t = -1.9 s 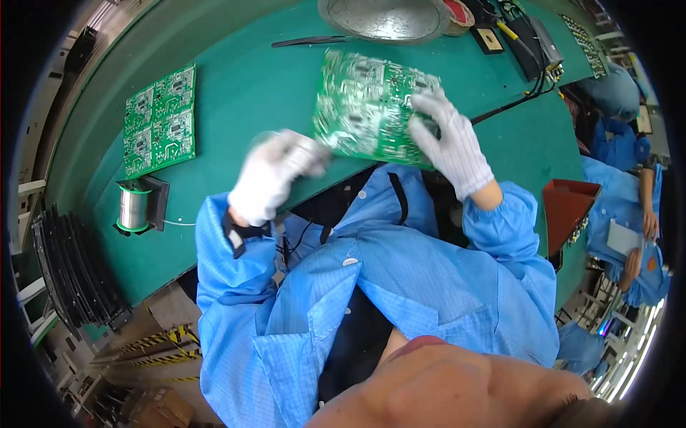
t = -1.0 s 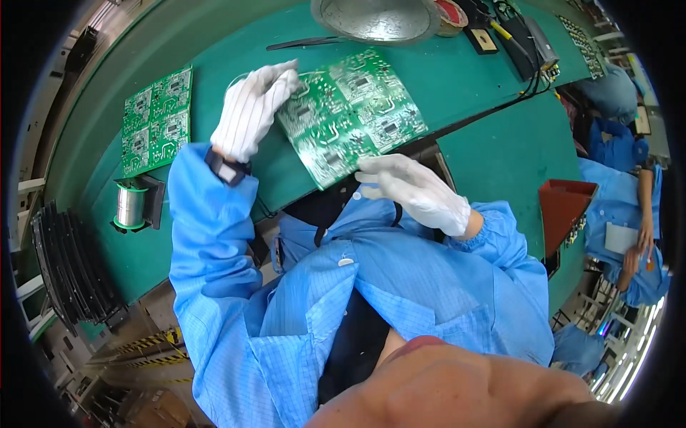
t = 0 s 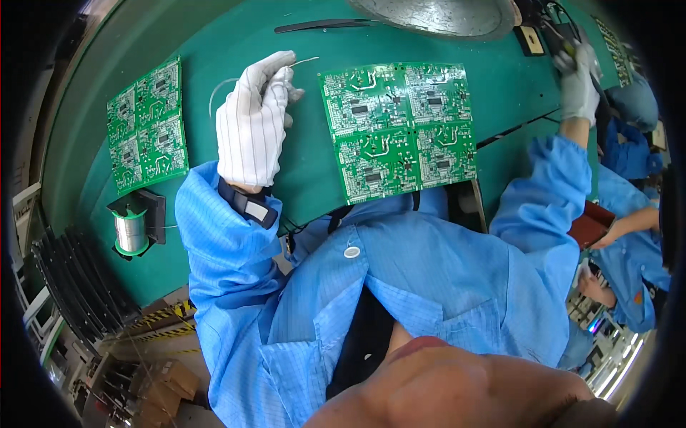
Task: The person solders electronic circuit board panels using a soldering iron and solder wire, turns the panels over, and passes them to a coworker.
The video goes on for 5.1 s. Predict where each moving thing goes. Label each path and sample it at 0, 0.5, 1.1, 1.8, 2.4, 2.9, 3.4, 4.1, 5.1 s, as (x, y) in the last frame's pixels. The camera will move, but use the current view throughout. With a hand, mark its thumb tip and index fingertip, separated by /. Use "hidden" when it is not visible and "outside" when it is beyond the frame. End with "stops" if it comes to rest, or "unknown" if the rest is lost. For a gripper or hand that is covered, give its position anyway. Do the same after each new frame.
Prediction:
yellow-handled soldering iron: (568, 47) (551, 67) (452, 127) (497, 137) (549, 132) (570, 102) (492, 143) (482, 147) (525, 139)
thin silver solder wire: (218, 87) (216, 72) (219, 87) (248, 96) (248, 97) (250, 94) (280, 106) (281, 112) (241, 68)
left hand: (285, 76)/(288, 71) (293, 85)/(292, 74) (303, 91)/(294, 91) (332, 126)/(323, 125) (333, 116)/(320, 120) (331, 110)/(321, 111) (360, 126)/(367, 126) (366, 124)/(364, 124) (318, 78)/(310, 76)
right hand: (580, 48)/(571, 42) (538, 42)/(533, 24) (407, 114)/(394, 94) (467, 107)/(443, 106) (515, 96)/(496, 83) (551, 64)/(540, 49) (448, 124)/(429, 117) (436, 131)/(426, 122) (505, 110)/(484, 82)

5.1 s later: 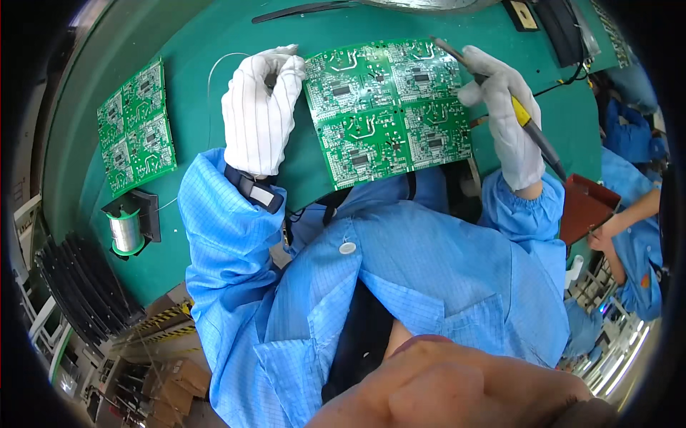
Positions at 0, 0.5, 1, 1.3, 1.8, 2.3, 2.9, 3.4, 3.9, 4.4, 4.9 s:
green circuit board panel: (392, 108) (338, 114) (341, 112) (338, 111) (335, 112) (333, 112) (334, 111) (335, 113) (336, 73) stops
yellow-handled soldering iron: (517, 108) (479, 113) (469, 95) (500, 106) (518, 99) (518, 88) (513, 85) (509, 100) (493, 75) (467, 114) (505, 119)
thin silver solder wire: (218, 62) (189, 68) (189, 65) (191, 65) (191, 64) (191, 64) (187, 66) (234, 76) (213, 83) (194, 90) (196, 85)
left hand: (296, 64)/(288, 63) (255, 55)/(246, 62) (265, 58)/(255, 63) (263, 60)/(253, 63) (259, 63)/(251, 61) (258, 62)/(248, 65) (252, 63)/(240, 65) (227, 71)/(223, 74) (253, 66)/(251, 87) (258, 63)/(248, 80) (259, 64)/(246, 76)
right hand: (494, 81)/(470, 55) (456, 95)/(421, 64) (427, 80)/(397, 80) (469, 75)/(434, 80) (497, 66)/(462, 61) (487, 64)/(476, 59) (505, 52)/(470, 43) (496, 70)/(457, 57) (468, 41)/(428, 33) (423, 103)/(393, 92) (479, 84)/(437, 88)

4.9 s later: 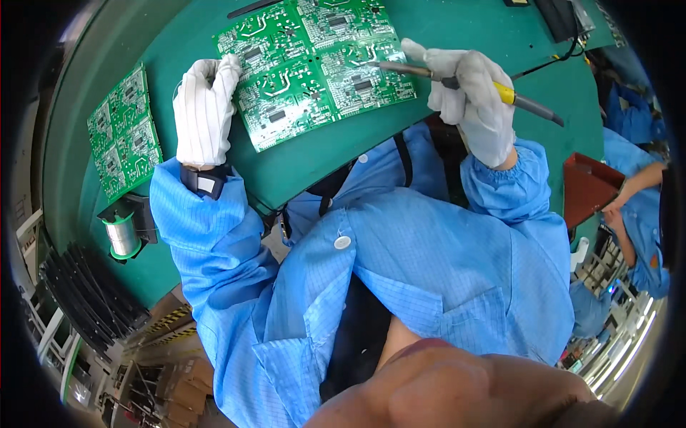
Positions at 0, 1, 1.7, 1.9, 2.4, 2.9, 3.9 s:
yellow-handled soldering iron: (495, 91) (475, 96) (450, 65) (441, 63) (439, 57) (438, 56) (488, 74)
thin silver solder wire: (177, 86) (228, 94) hidden hidden hidden hidden (222, 92)
left hand: (237, 58)/(227, 71) (330, 103)/(319, 100) (337, 126)/(333, 126) (339, 126)/(335, 126) (339, 128)/(337, 122) (342, 127)/(338, 120) (316, 104)/(308, 107)
right hand: (464, 56)/(420, 64) (435, 68)/(409, 62) (387, 85)/(378, 78) (382, 82)/(376, 75) (385, 81)/(374, 75) (380, 80)/(372, 73) (450, 59)/(426, 42)

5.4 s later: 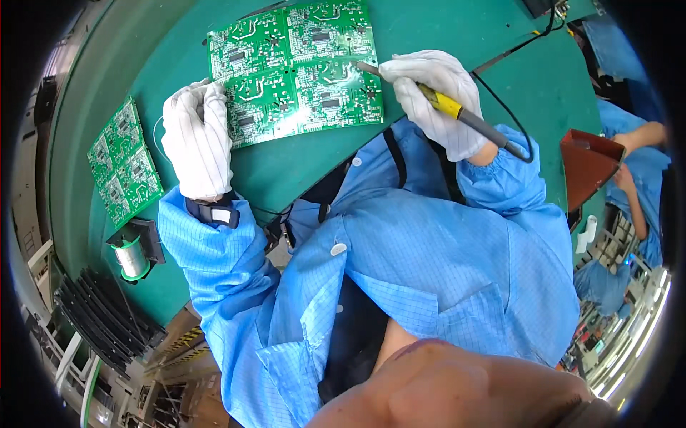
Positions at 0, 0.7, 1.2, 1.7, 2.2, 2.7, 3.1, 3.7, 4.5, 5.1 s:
green circuit board panel: (293, 67) (293, 69) (290, 67) (293, 65) (349, 55) (341, 55) (346, 52) (345, 57) stops
yellow-handled soldering iron: (444, 104) (448, 102) (482, 69) (461, 74) (488, 76) (394, 81) (432, 81) (402, 60) (371, 47) (369, 47)
thin silver solder wire: (156, 124) (158, 124) (199, 77) (208, 78) (163, 245) (160, 247) (164, 245) (219, 142) (222, 143) (222, 149)
left hand: (214, 88)/(207, 85) (217, 89)/(210, 85) (193, 85)/(186, 90) (213, 88)/(213, 84) (249, 89)/(263, 80) (252, 108)/(267, 105) (276, 113)/(276, 93) (297, 136)/(290, 143) (304, 138)/(295, 136) (305, 135)/(295, 135)
right hand: (395, 87)/(389, 70) (408, 79)/(390, 66) (447, 33)/(426, 22) (441, 45)/(405, 31) (455, 43)/(431, 24) (342, 73)/(322, 68) (383, 63)/(363, 53) (349, 83)/(340, 83) (320, 80)/(319, 79) (320, 84)/(316, 84)

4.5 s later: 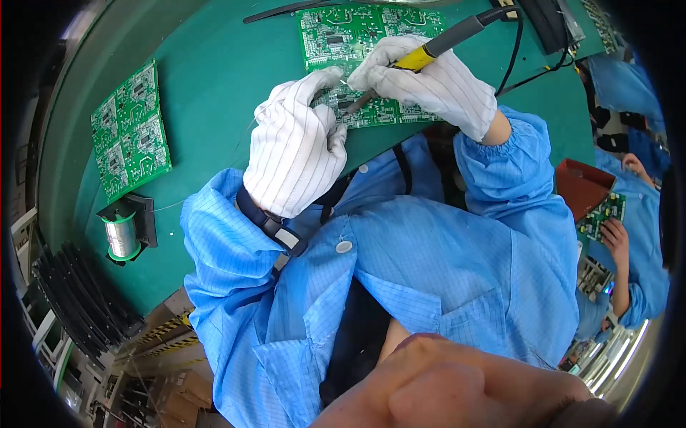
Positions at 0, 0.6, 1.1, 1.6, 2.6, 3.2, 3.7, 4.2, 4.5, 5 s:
yellow-handled soldering iron: (418, 59) (417, 58) (422, 59) (418, 57) (424, 58) (426, 61) (459, 69) (499, 87) (487, 105) (463, 113)
thin silver solder wire: (249, 124) (248, 129) (249, 128) (250, 127) (251, 126) (252, 125) (234, 107) (233, 92) (232, 81) (246, 102)
left hand: (333, 133)/(324, 129) (335, 130)/(325, 128) (337, 129)/(325, 132) (336, 130)/(326, 129) (338, 129)/(327, 130) (340, 127)/(329, 130) (321, 108)/(313, 109) (313, 93)/(302, 92) (320, 94)/(325, 83) (330, 114)/(338, 98)
right hand: (368, 78)/(361, 78) (368, 81)/(358, 82) (374, 79)/(363, 80) (369, 80)/(363, 80) (372, 81)/(364, 80) (375, 81)/(366, 78) (409, 72)/(392, 71) (470, 66)/(450, 52) (447, 94)/(433, 70) (420, 103)/(405, 88)

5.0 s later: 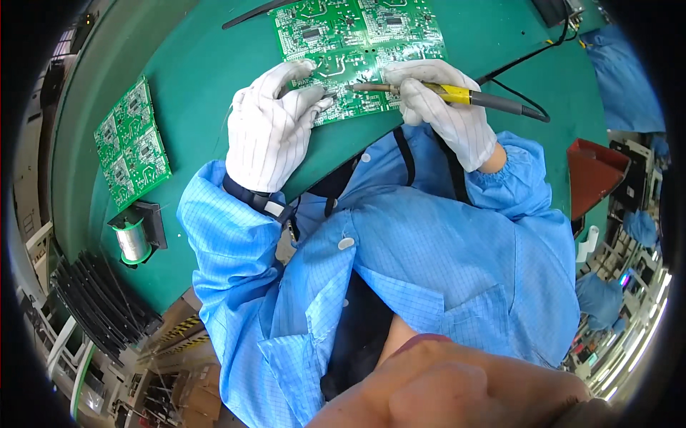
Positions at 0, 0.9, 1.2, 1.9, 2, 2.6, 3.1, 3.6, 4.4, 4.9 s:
green circuit board panel: (368, 49) (367, 48) (365, 47) (369, 47) (369, 47) (369, 48) (381, 55) (383, 65) (375, 65) (376, 62)
yellow-handled soldering iron: (452, 94) (449, 106) (454, 98) (510, 70) (515, 70) (493, 65) (502, 67) (506, 72) (503, 87) (498, 76)
thin silver solder wire: (230, 107) (234, 112) (208, 103) (187, 79) (190, 71) stops
left hand: (316, 109)/(320, 92) (321, 108)/(322, 95) (297, 93)/(295, 83) (250, 78)/(253, 63) (242, 78)/(248, 61) (280, 66)/(269, 56) (298, 73)/(289, 73) (273, 82)/(270, 68) (268, 64)/(297, 71) (241, 72)/(301, 55)
right hand: (403, 88)/(387, 74) (400, 96)/(387, 82) (409, 94)/(390, 70) (487, 35)/(461, 17) (496, 39)/(470, 19) (461, 51)/(462, 30) (475, 55)/(471, 35) (475, 68)/(488, 35) (462, 95)/(481, 52) (476, 71)/(481, 42)

